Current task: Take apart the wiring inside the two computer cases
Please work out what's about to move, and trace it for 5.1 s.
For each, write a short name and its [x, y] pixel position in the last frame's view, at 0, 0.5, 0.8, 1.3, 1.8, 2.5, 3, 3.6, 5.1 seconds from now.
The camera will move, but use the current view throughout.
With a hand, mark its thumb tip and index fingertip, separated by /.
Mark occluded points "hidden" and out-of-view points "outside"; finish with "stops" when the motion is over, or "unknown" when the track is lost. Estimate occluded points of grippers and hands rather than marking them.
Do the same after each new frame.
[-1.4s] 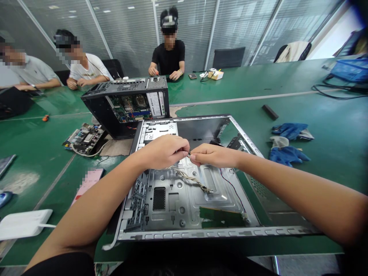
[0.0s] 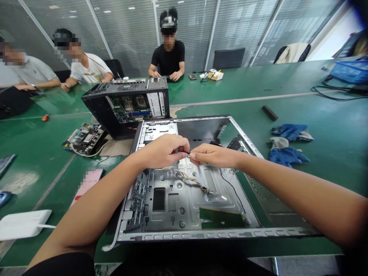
left hand: [185, 155]/[185, 156] [185, 155]/[185, 157] [186, 154]/[185, 157] [181, 147]/[185, 151] [183, 155]/[184, 151] [185, 148]/[180, 152] stops
right hand: [188, 157]/[200, 167] [188, 159]/[200, 167] [189, 159]/[200, 167] [189, 149]/[192, 162] [190, 149]/[195, 157] [189, 154]/[194, 159] [190, 151]/[191, 160] [189, 154]/[193, 162] [189, 152]/[196, 159]

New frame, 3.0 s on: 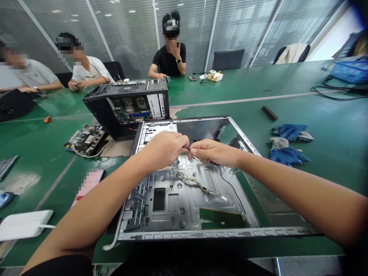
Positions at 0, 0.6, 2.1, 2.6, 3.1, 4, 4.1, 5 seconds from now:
left hand: [186, 149]/[183, 150] [184, 149]/[180, 154] [184, 150]/[181, 156] [186, 142]/[184, 146] [185, 147]/[183, 150] [186, 151]/[184, 154] [186, 150]/[185, 152] [183, 156]/[183, 157]
right hand: [190, 151]/[191, 161] [189, 154]/[193, 162] [189, 153]/[196, 159] [190, 146]/[198, 156] [190, 148]/[198, 158] [190, 151]/[197, 160] [191, 150]/[196, 159] [191, 154]/[194, 161]

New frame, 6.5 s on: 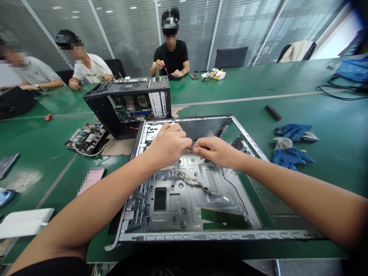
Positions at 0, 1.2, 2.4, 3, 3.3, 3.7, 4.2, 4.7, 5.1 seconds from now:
left hand: [189, 146]/[183, 151] [188, 151]/[187, 156] [186, 150]/[182, 154] [185, 153]/[184, 155] [185, 153]/[183, 156] [181, 155]/[181, 158] [186, 154]/[185, 154] [183, 151]/[181, 155] [179, 153]/[181, 157]
right hand: [194, 150]/[197, 156] [192, 152]/[195, 162] [189, 153]/[199, 161] stops

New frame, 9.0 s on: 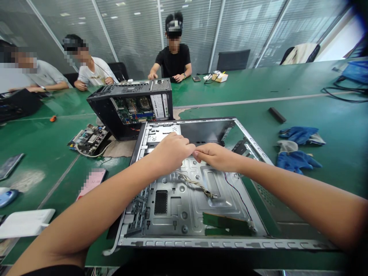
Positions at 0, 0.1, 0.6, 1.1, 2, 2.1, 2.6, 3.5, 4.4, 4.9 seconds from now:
left hand: [180, 152]/[184, 156] [181, 152]/[184, 155] [187, 150]/[185, 153] [188, 148]/[186, 152] [192, 151]/[186, 153] [190, 149]/[185, 153] [182, 152]/[184, 156] [185, 150]/[184, 156] [185, 148]/[183, 152] [188, 148]/[184, 151]

